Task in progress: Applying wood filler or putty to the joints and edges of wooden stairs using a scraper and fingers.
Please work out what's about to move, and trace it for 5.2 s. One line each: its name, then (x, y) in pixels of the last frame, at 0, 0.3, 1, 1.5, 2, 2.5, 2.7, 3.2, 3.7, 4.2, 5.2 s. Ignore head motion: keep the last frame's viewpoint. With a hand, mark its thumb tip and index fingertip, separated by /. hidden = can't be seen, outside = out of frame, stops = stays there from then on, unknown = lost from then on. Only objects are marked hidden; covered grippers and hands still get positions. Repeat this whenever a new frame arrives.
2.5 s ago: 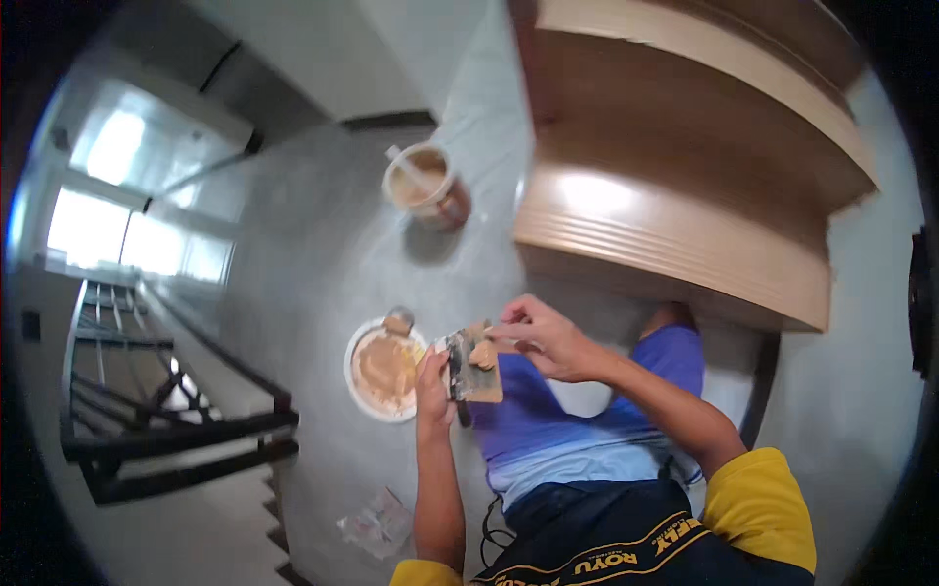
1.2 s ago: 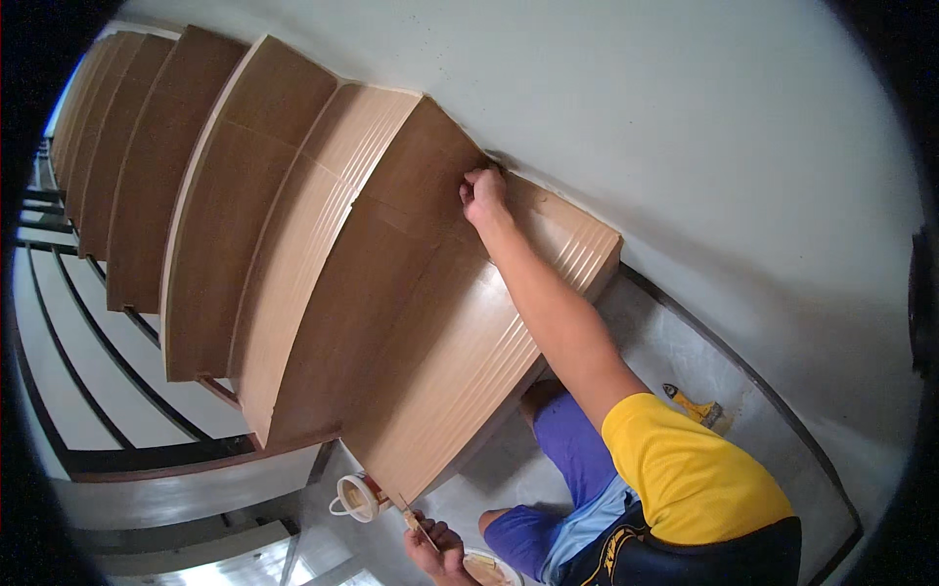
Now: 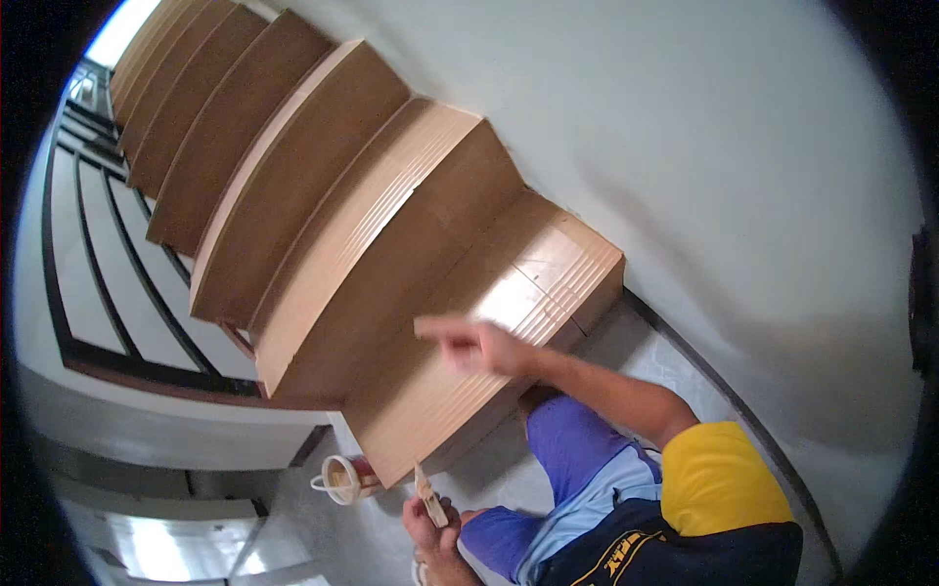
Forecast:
metal scraper with tan putty: (430, 498) (458, 481) (477, 454) (467, 450) (448, 459) (439, 469) (443, 469) (449, 475) (452, 473) (460, 453) (481, 392)
left hand: (416, 493)/(427, 490) (436, 473)/(450, 464) (447, 448)/(458, 433) (442, 444)/(452, 428) (426, 450)/(438, 440) (421, 459)/(432, 463) (424, 460)/(435, 465) (430, 467)/(440, 470) (433, 462)/(443, 464) (448, 445)/(461, 440) (455, 391)/(463, 383)
right hand: (452, 355)/(423, 325) (510, 467)/(468, 461) (525, 451)/(483, 445) (529, 432)/(485, 429) (512, 316)/(495, 285) (508, 165)/(498, 123) (504, 160)/(496, 120) (509, 171)/(500, 129) (525, 230)/(518, 206) (528, 433)/(485, 417) (526, 351)/(507, 343)

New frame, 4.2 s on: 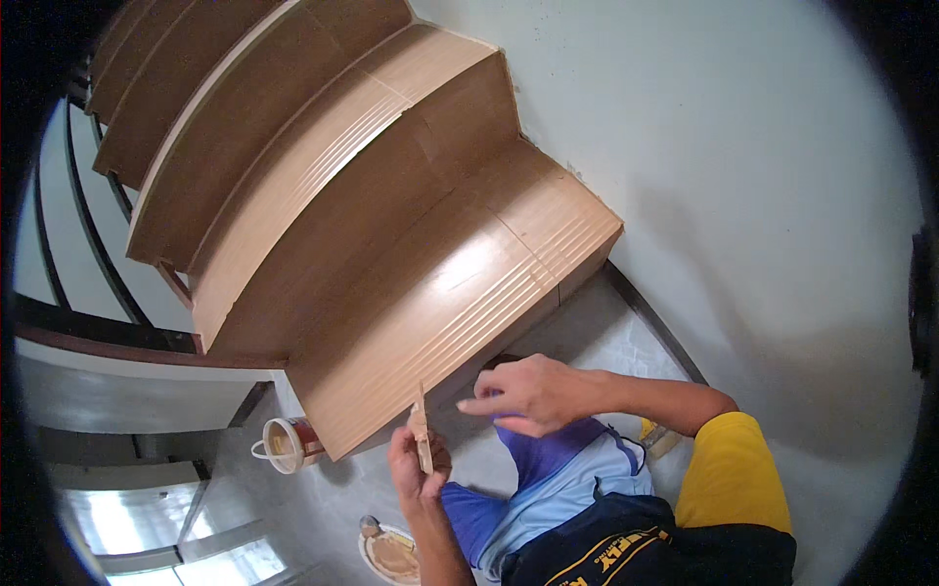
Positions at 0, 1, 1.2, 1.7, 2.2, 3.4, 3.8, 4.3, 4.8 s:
metal scraper with tan putty: (421, 432) (446, 361) (417, 359) (412, 368) (412, 367) (495, 364) (493, 362) (458, 365) (450, 378)
left hand: (407, 423)/(423, 418) (415, 357)/(424, 348) (387, 359)/(394, 347) (384, 365)/(390, 351) (384, 367)/(390, 352) (461, 356)/(472, 349) (462, 349)/(472, 336) (434, 361)/(443, 349) (423, 373)/(433, 357)
right hand: (505, 417)/(458, 396) (507, 319)/(485, 308) (551, 201)/(540, 183) (548, 158)/(534, 134) (549, 163)/(540, 142) (558, 351)/(526, 308) (543, 359)/(499, 333) (571, 273)/(555, 257) (605, 208)/(593, 186)

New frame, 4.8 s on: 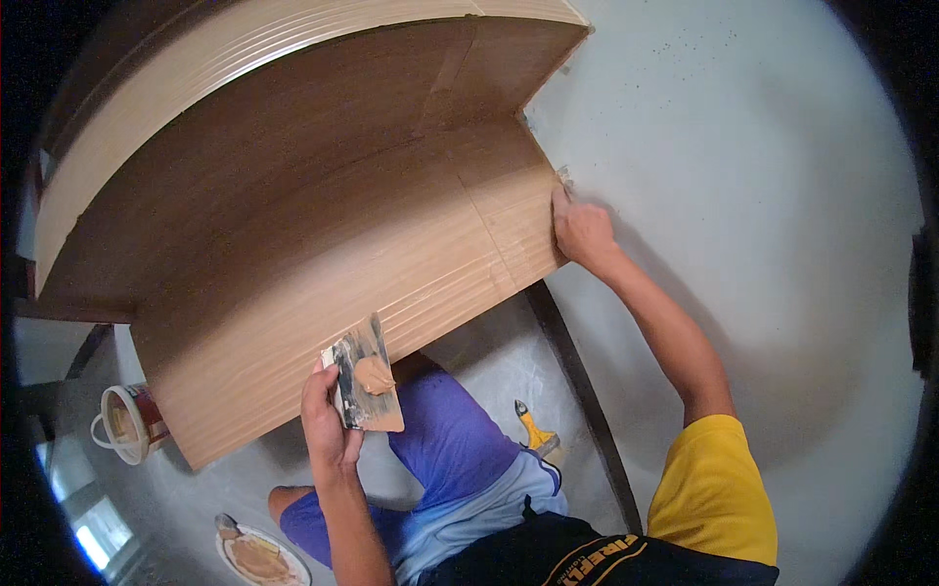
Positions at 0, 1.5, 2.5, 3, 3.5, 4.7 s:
metal scraper with tan putty: (364, 378) (396, 399) (357, 407) (294, 414) (298, 415) (299, 425)
left hand: (329, 367)/(342, 346) (352, 382)/(365, 367) (326, 400)/(339, 379) (269, 405)/(286, 387) (273, 406)/(289, 394) (268, 414)/(288, 398)
right hand: (569, 218)/(564, 192) (502, 429)/(446, 393) (467, 375)/(443, 365) (485, 130)/(503, 115) (463, 137)/(471, 128) (377, 193)/(370, 189)

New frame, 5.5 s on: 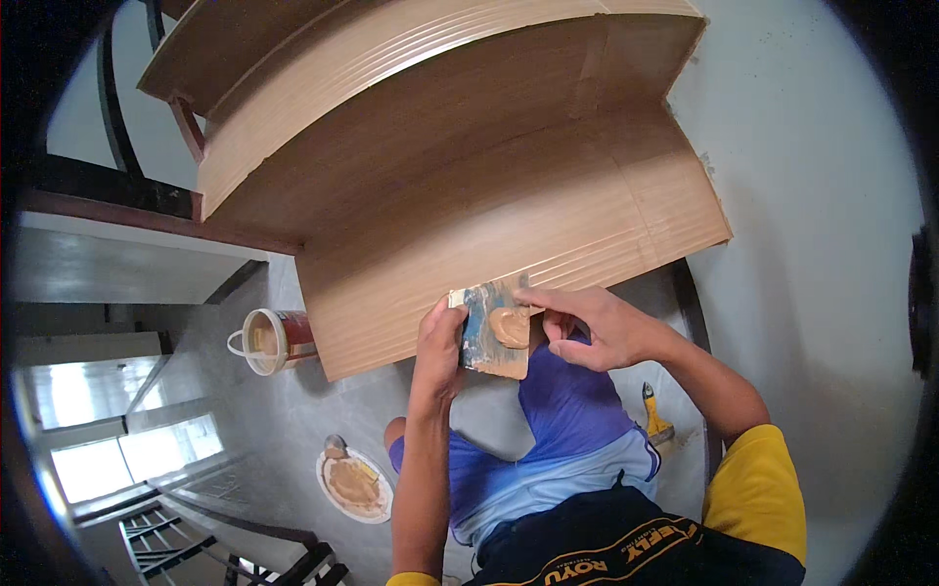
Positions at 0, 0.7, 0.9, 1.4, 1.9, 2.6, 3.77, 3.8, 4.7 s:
metal scraper with tan putty: (494, 327) (507, 295) (511, 303) (504, 301) (486, 301) (491, 311) (497, 284) (505, 283) (492, 306)
left hand: (463, 308)/(479, 292) (487, 275)/(509, 270) (490, 281)/(514, 278) (495, 292)/(505, 294) (461, 290)/(478, 283) (466, 299)/(482, 282) (468, 273)/(481, 274) (471, 272)/(486, 273) (464, 295)/(480, 282)
right hand: (565, 345)/(520, 291) (549, 316)/(500, 263) (557, 319)/(508, 256) (551, 329)/(505, 260) (549, 353)/(508, 307) (559, 326)/(519, 294) (582, 258)/(565, 182) (583, 272)/(555, 204) (572, 301)/(527, 271)

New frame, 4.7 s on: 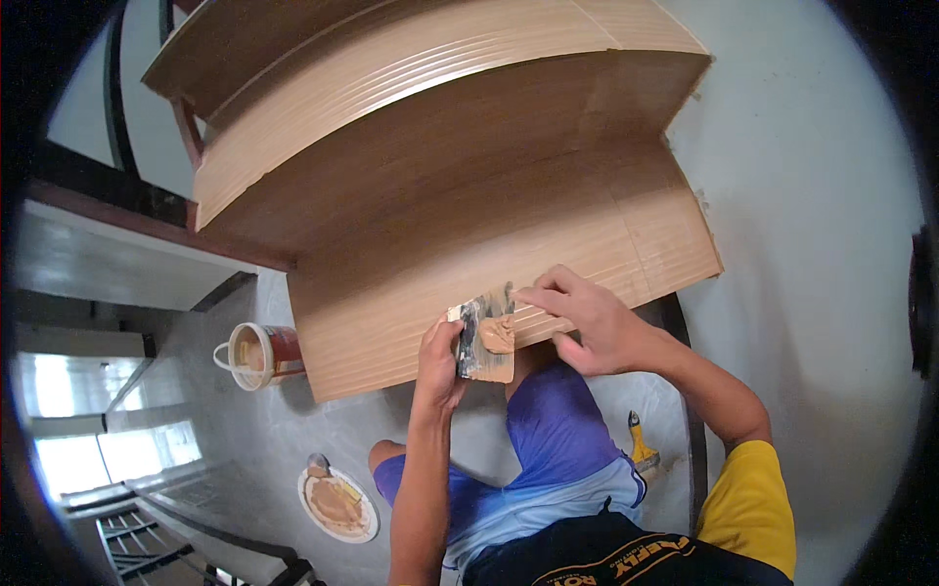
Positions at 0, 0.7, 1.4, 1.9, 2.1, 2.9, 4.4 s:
metal scraper with tan putty: (486, 335) (394, 317) (388, 326) (387, 328) (387, 326) (394, 329) (502, 303)
left hand: (459, 323)/(474, 311) (386, 312)/(401, 303) (376, 322)/(398, 304) (375, 323)/(398, 304) (375, 324)/(397, 305) (379, 319)/(401, 303) (469, 287)/(479, 293)
right hand: (568, 334)/(525, 305) (619, 176)/(631, 160) (584, 161)/(610, 146) (621, 143)/(650, 136) (592, 157)/(619, 147) (621, 149)/(643, 136) (600, 298)/(564, 275)

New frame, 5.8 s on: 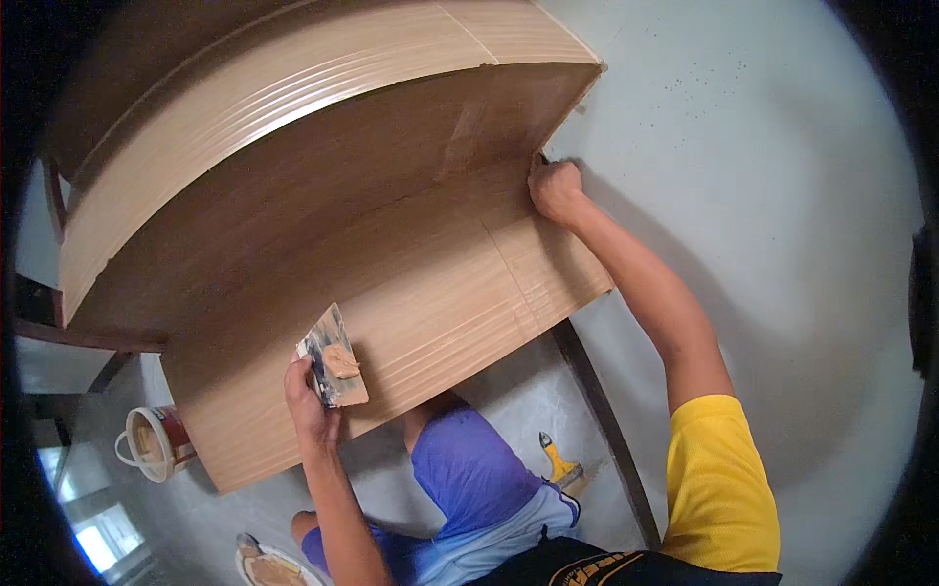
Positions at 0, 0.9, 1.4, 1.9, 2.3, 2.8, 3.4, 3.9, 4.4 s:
metal scraper with tan putty: (333, 360) (447, 410) (446, 436) (435, 423) (425, 418) (340, 421) (322, 448) (323, 452) (327, 458)
left hand: (303, 359)/(316, 342) (412, 391)/(425, 386) (410, 409)/(421, 405) (405, 407)/(417, 401) (391, 404)/(406, 397) (316, 405)/(333, 403) (297, 432)/(312, 438) (297, 439)/(311, 444) (300, 443)/(313, 441)
right hand: (544, 191)/(544, 189) (542, 429)/(514, 381) (528, 459)/(478, 414) (523, 478)/(475, 434) (505, 430)/(477, 411) (506, 188)/(539, 173) (489, 168)/(530, 157) (490, 168)/(533, 154) (449, 185)/(483, 166)

